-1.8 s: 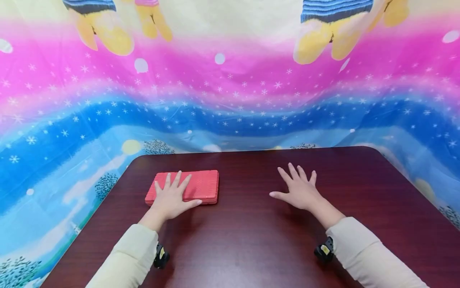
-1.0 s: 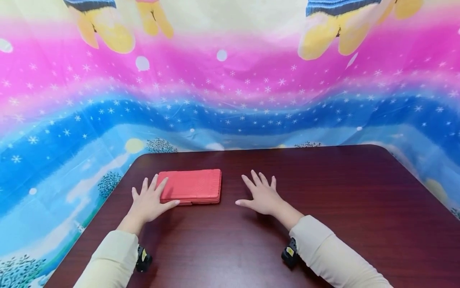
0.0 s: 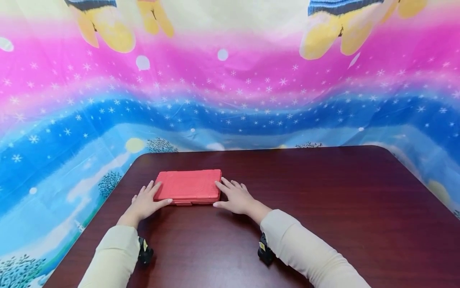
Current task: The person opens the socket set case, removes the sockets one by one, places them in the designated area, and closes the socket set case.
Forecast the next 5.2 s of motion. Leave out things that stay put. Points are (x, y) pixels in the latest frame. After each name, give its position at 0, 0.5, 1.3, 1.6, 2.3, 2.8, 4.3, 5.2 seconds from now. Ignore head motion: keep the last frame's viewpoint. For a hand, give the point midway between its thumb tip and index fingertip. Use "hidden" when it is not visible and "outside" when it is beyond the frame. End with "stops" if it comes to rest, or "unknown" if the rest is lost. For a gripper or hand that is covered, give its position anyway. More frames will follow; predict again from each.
red plastic socket set case: (188, 186) (189, 187) (191, 188) (193, 189) (201, 192) (212, 196) (244, 202) (246, 202)

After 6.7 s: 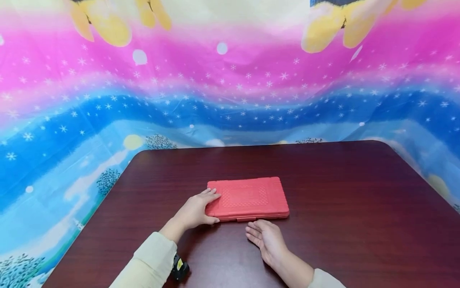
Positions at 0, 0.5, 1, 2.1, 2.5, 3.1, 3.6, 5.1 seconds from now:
left hand: (222, 208) (221, 205) (220, 202) (218, 206) (217, 206) (215, 202) (213, 195) (216, 208)
right hand: (255, 222) (257, 216) (250, 212) (250, 219) (261, 221) (271, 195) (269, 195) (276, 161)

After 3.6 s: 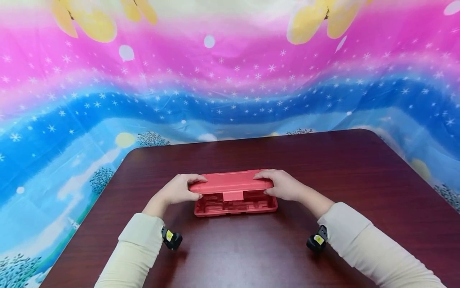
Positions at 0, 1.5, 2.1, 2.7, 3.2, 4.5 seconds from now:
left hand: (206, 189) (210, 201) (213, 212) stops
right hand: (261, 186) (266, 153) (267, 148) (267, 151) (266, 159) (266, 161)

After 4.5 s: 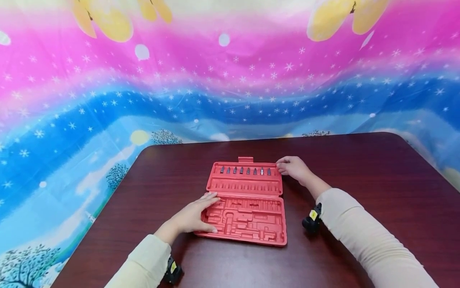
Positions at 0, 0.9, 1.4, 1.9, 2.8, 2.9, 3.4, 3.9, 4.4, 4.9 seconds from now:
small metal bit socket: (270, 172) (270, 172) (268, 170) (270, 169) (275, 167) (277, 167) (288, 171) (299, 179) (306, 186) (306, 186)
right hand: (280, 163) (270, 165) (270, 164) (271, 168) (278, 161) (280, 162) (292, 166) (302, 173) (306, 181) (308, 182)

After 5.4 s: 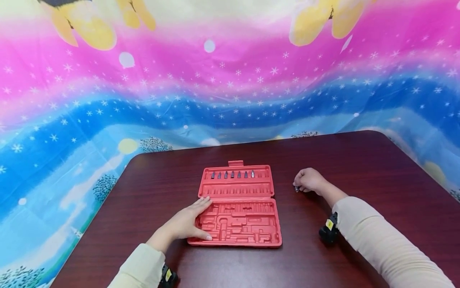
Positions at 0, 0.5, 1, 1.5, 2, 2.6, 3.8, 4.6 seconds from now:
right hand: (298, 183) (298, 184) (296, 180) (286, 176) (273, 175) (261, 169) (254, 170) (254, 171)

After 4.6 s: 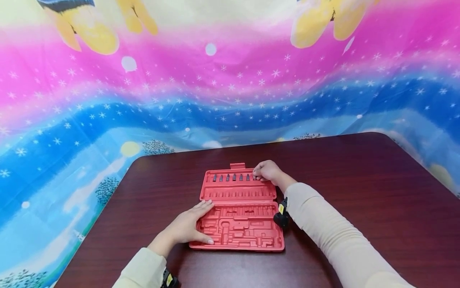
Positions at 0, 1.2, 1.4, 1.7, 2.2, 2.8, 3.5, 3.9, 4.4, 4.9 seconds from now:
small metal bit socket: (255, 177) (265, 173) (269, 174) (274, 175) (291, 177) (305, 180) (309, 192) stops
right hand: (256, 173) (267, 167) (271, 168) (277, 169) (295, 171) (307, 175) (311, 187) stops

